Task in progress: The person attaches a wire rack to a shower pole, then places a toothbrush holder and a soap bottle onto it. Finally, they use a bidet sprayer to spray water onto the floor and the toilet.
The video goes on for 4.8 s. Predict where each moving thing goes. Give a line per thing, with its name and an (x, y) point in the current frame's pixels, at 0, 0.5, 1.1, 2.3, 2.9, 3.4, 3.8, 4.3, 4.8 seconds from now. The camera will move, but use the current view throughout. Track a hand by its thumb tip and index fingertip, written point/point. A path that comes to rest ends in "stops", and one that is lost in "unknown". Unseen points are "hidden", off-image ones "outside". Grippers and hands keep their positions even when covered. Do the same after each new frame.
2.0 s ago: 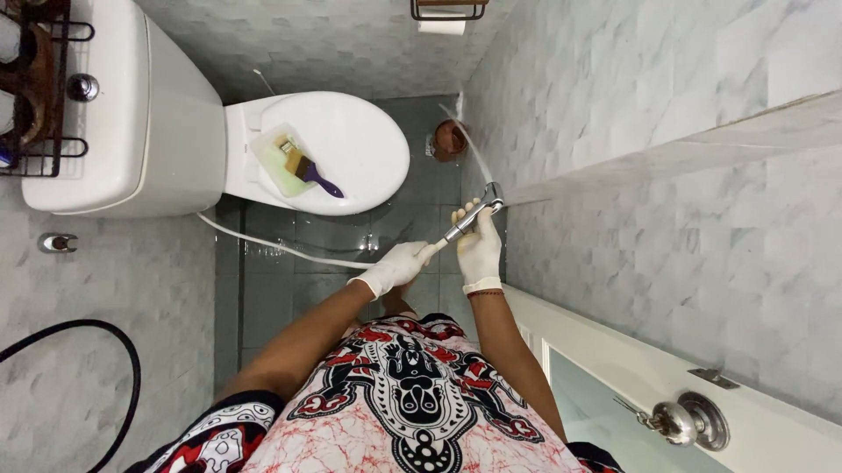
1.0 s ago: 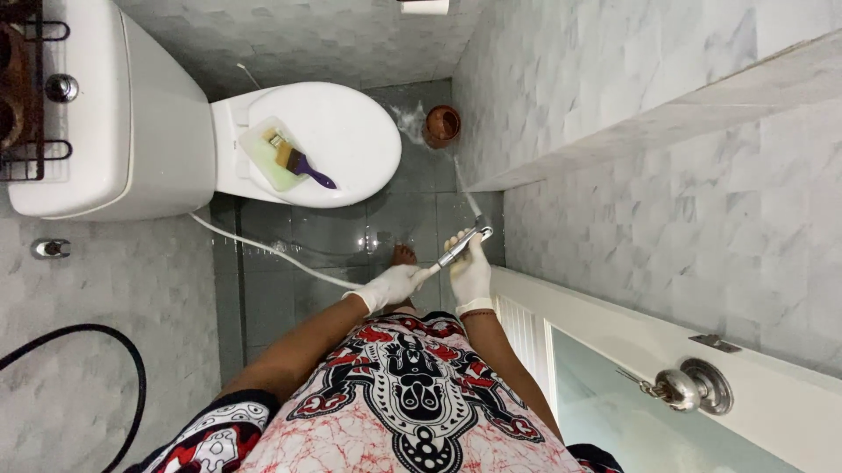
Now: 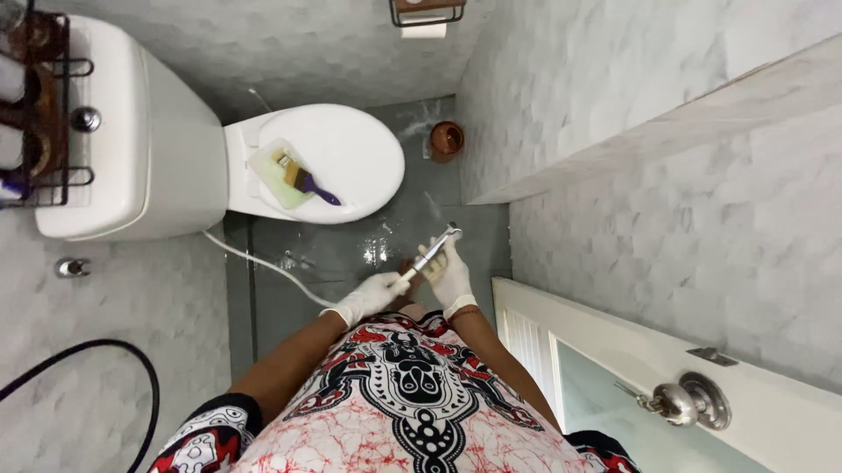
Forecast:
chrome bidet sprayer with white hose: (429, 255) (398, 185) (391, 147) (386, 124) (408, 201) (450, 276) (451, 297) (457, 298) (463, 295)
left hand: (408, 284)/(402, 297) (380, 215)/(376, 230) (371, 174)/(372, 182) (365, 155)/(366, 170) (387, 230)/(387, 237) (416, 302)/(415, 305) (419, 328)/(417, 330) (432, 320)/(424, 327) (438, 318)/(429, 325)
right hand: (457, 238)/(440, 237) (684, 150)/outside (688, 61)/(815, 9) (688, 61)/(827, 32) (542, 201)/(538, 196) (477, 265)/(455, 263) (471, 291)/(453, 285) (478, 290)/(468, 283) (485, 288)/(476, 280)

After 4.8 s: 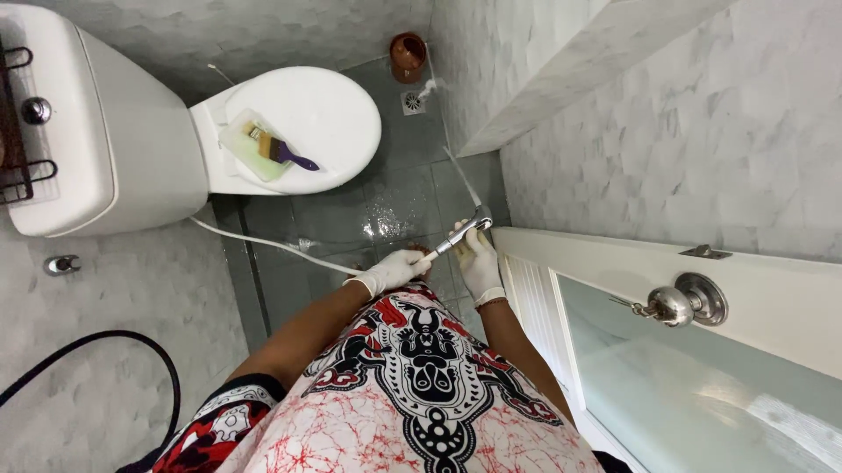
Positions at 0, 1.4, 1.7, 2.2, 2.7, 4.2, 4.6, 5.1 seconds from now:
chrome bidet sprayer with white hose: (453, 239) (449, 206) (448, 204) (445, 202) (440, 224) (413, 228) (415, 218) (433, 251)
left hand: (431, 266)/(424, 274) (428, 237)/(424, 245) (427, 236)/(423, 243) (425, 234)/(423, 241) (421, 255)/(421, 261) (397, 267)/(395, 276) (396, 255)/(394, 263) (411, 283)/(407, 290)
right hand: (473, 228)/(464, 222) (468, 194)/(460, 182) (466, 192)/(458, 180) (462, 189)/(453, 177) (457, 211)/(449, 201) (425, 215)/(415, 208) (427, 205)/(417, 197) (449, 239)/(437, 233)

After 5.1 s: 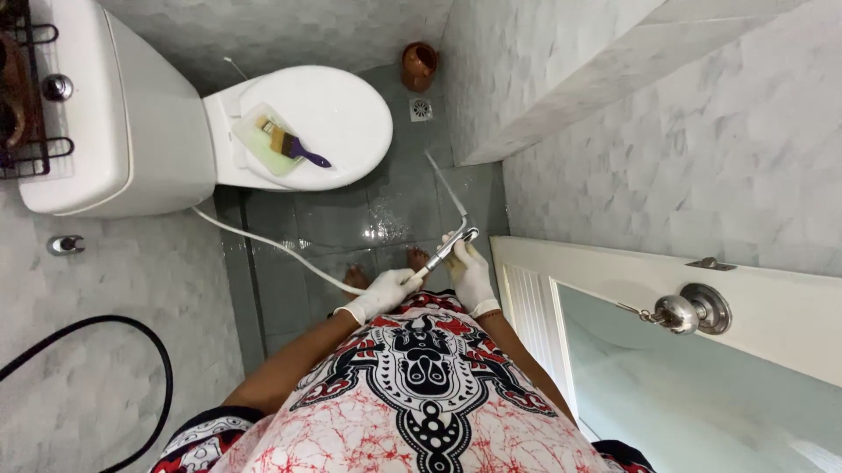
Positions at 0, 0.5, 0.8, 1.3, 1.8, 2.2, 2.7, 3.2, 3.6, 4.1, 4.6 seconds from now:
chrome bidet sprayer with white hose: (445, 251) (422, 279) (361, 279) (285, 291) (256, 318) (289, 299) (404, 271) (450, 244) (450, 224) (429, 234) (310, 283)
left hand: (421, 282)/(416, 289) (407, 305)/(401, 314) (355, 318)/(353, 329) (299, 330)/(304, 334) (271, 351)/(279, 351) (303, 333)/(306, 336) (387, 298)/(389, 299) (429, 269)/(425, 270) (427, 251)/(424, 254) (410, 264)/(409, 269) (333, 318)/(333, 313)
right hand: (462, 240)/(450, 234) (441, 262)/(426, 264) (372, 262)/(361, 263) (280, 274)/(275, 275) (245, 298)/(241, 299) (283, 279)/(279, 282) (417, 254)/(406, 256) (470, 232)/(461, 225) (472, 210)/(462, 202) (458, 209)/(437, 208) (303, 285)/(286, 277)

